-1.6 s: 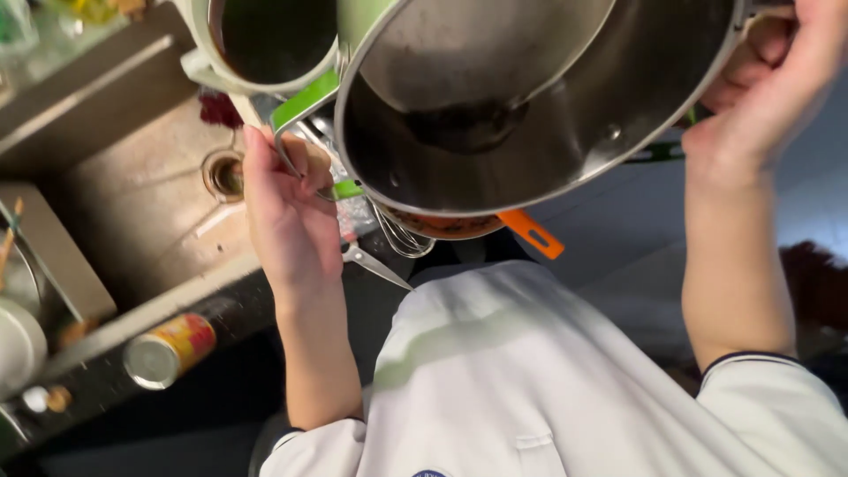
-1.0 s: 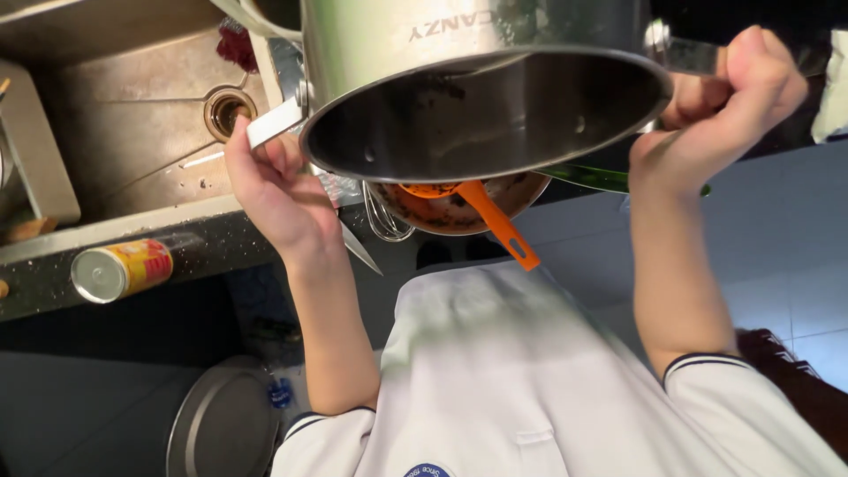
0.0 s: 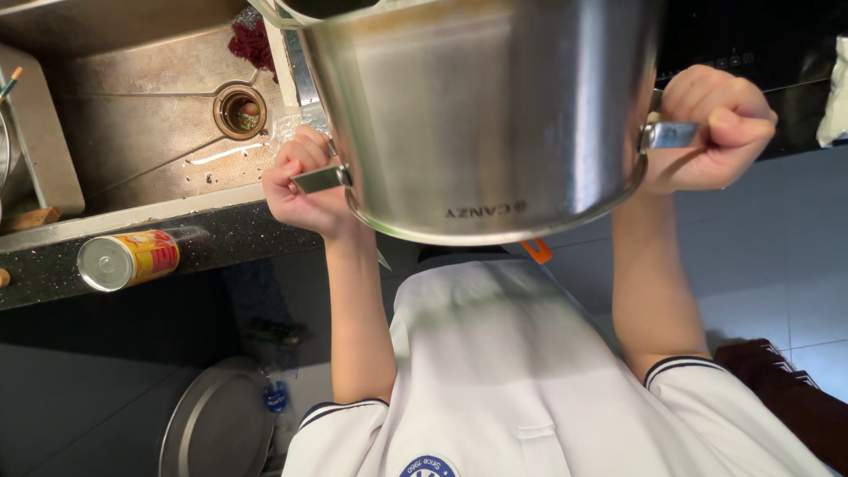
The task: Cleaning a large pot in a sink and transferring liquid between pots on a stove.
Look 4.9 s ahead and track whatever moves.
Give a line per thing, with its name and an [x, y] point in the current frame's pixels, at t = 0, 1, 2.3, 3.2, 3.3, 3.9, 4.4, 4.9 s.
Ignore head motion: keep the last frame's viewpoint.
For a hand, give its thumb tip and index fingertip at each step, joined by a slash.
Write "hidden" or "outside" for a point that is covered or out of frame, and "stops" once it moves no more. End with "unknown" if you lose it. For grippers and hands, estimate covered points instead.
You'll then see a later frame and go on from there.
tall stainless steel pot with wire handles: [488, 113] [698, 10] outside outside outside stops
left hand: [287, 161]/[303, 184] outside outside outside outside outside outside outside
right hand: [723, 101]/[715, 127] outside outside outside outside outside outside outside

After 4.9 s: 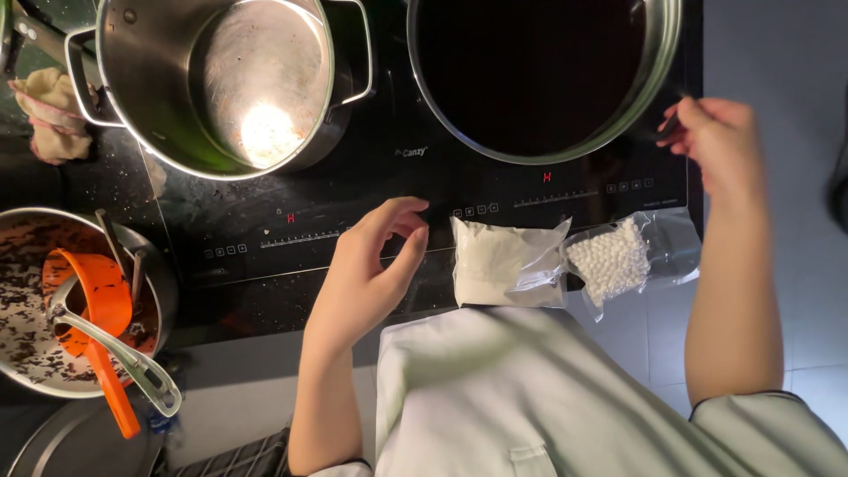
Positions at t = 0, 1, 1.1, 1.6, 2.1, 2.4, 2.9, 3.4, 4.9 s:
wide steel pot of dark liquid: [543, 64] [572, 34] [574, 26] [586, 36] [586, 45] [583, 13] [583, 13] hidden hidden
metal ladle: [109, 342] [109, 342] [109, 342] [109, 342] [109, 342] [109, 342] [109, 342] [25, 318] [116, 203]
left hand: [427, 234]/[424, 204] [413, 43]/[403, 25] [408, 46]/[400, 26] [412, 60]/[425, 63] [429, 70]/[439, 90] [431, 161]/[414, 155] [242, 427]/[247, 374] [47, 468]/[56, 431] outside
right hand: [684, 101]/[668, 115] outside outside outside outside outside [267, 314]/[227, 287] [189, 312]/[159, 319] [217, 207]/[222, 205]

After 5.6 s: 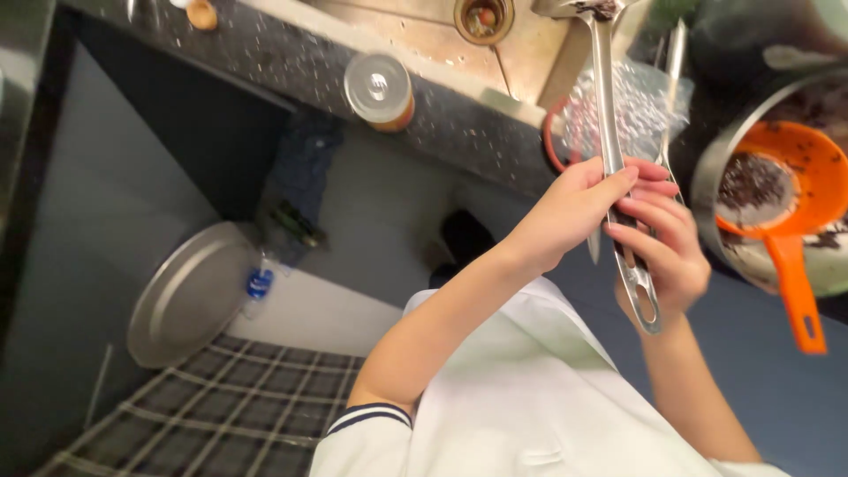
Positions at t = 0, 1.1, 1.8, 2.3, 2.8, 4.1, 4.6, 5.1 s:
metal ladle: [611, 146] [445, 8] outside outside [440, 15] [464, 45] [496, 10] [731, 200]
left hand: [634, 166]/[664, 175] outside outside unknown
right hand: [616, 235]/[623, 220] [450, 77]/[435, 84] [452, 95]/[439, 106] [469, 51]/[471, 70] [448, 80]/[436, 102] [457, 103]/[467, 102] [469, 114]/[479, 102] [668, 364]/[639, 352]

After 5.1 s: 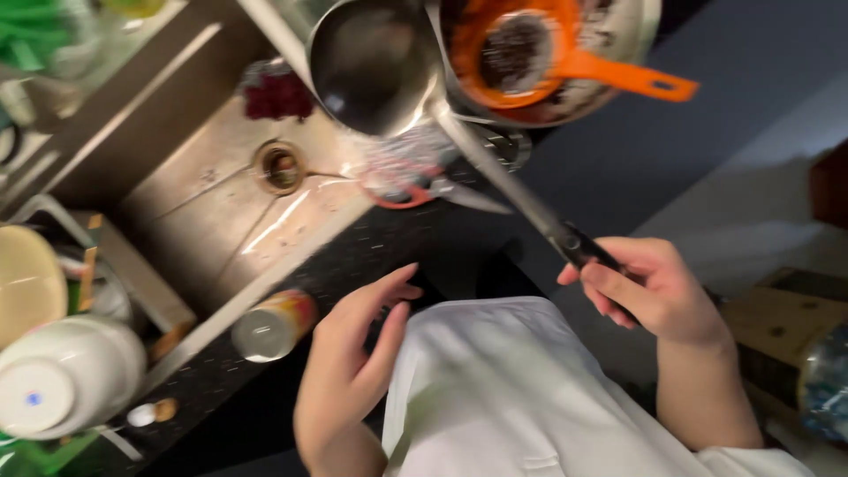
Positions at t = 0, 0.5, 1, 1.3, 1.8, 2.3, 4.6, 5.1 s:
metal ladle: [470, 152] [708, 26] outside outside outside outside outside outside
left hand: [408, 312]/[413, 271] [757, 70]/[763, 67] [823, 7]/[827, 2] outside outside outside outside outside
right hand: [584, 268]/[566, 281] [847, 173]/[805, 115] outside outside outside outside outside outside

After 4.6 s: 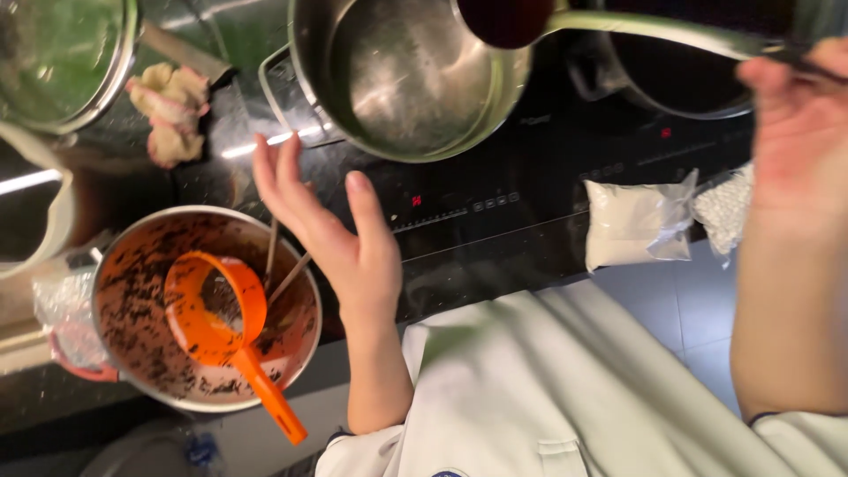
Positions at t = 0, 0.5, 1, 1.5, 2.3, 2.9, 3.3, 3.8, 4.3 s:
metal ladle: [629, 27] [553, 69] [549, 60] [796, 37] [765, 55] [768, 52] [765, 32] [643, 11] [514, 57]
left hand: [355, 171]/[293, 142] [374, 204]/[322, 175] [408, 205]/[374, 176] [544, 145]/[542, 102] [530, 141]/[528, 102] [520, 135]/[517, 100] [509, 140]/[507, 104] [468, 165]/[458, 133] [414, 188]/[399, 160]
right hand: outside/[825, 78] [632, 85]/[618, 108] [699, 100]/[702, 108] outside/[837, 117] outside outside outside outside/[839, 40] [607, 102]/[594, 126]

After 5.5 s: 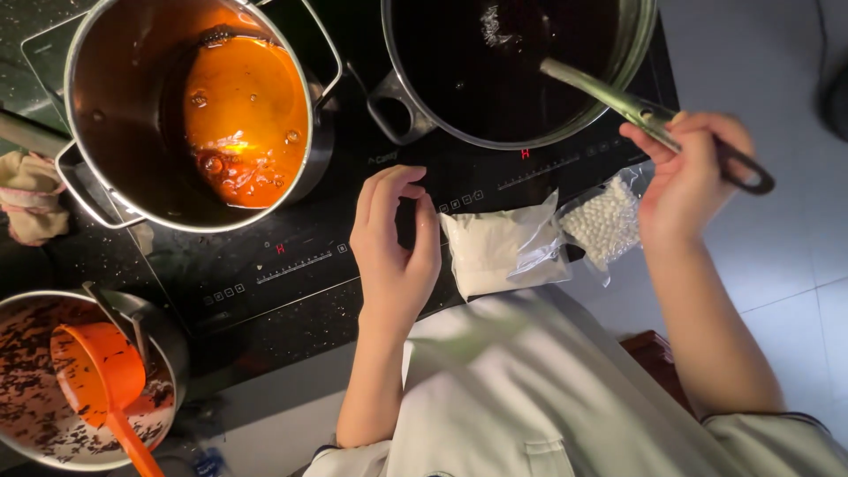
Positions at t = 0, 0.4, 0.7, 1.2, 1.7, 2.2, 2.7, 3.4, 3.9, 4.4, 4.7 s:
metal ladle: [616, 101] [613, 78] [623, 70] [633, 66] [627, 53] [526, 62] [392, 74] [299, 143] [280, 128] [594, 70] [583, 87]
left hand: [423, 199]/[420, 171] [401, 198]/[398, 172] [392, 196]/[387, 170] [377, 196]/[372, 170] [366, 198]/[361, 175] [338, 207]/[327, 185] [314, 224]/[303, 205] [320, 225]/[312, 206] [314, 234]/[313, 219] [385, 208]/[389, 195] [406, 200]/[409, 184]
right hand: [686, 125]/[690, 130] [723, 114]/[733, 109] [741, 115]/[756, 115] [768, 124]/[777, 135] [810, 126]/[811, 130] unknown

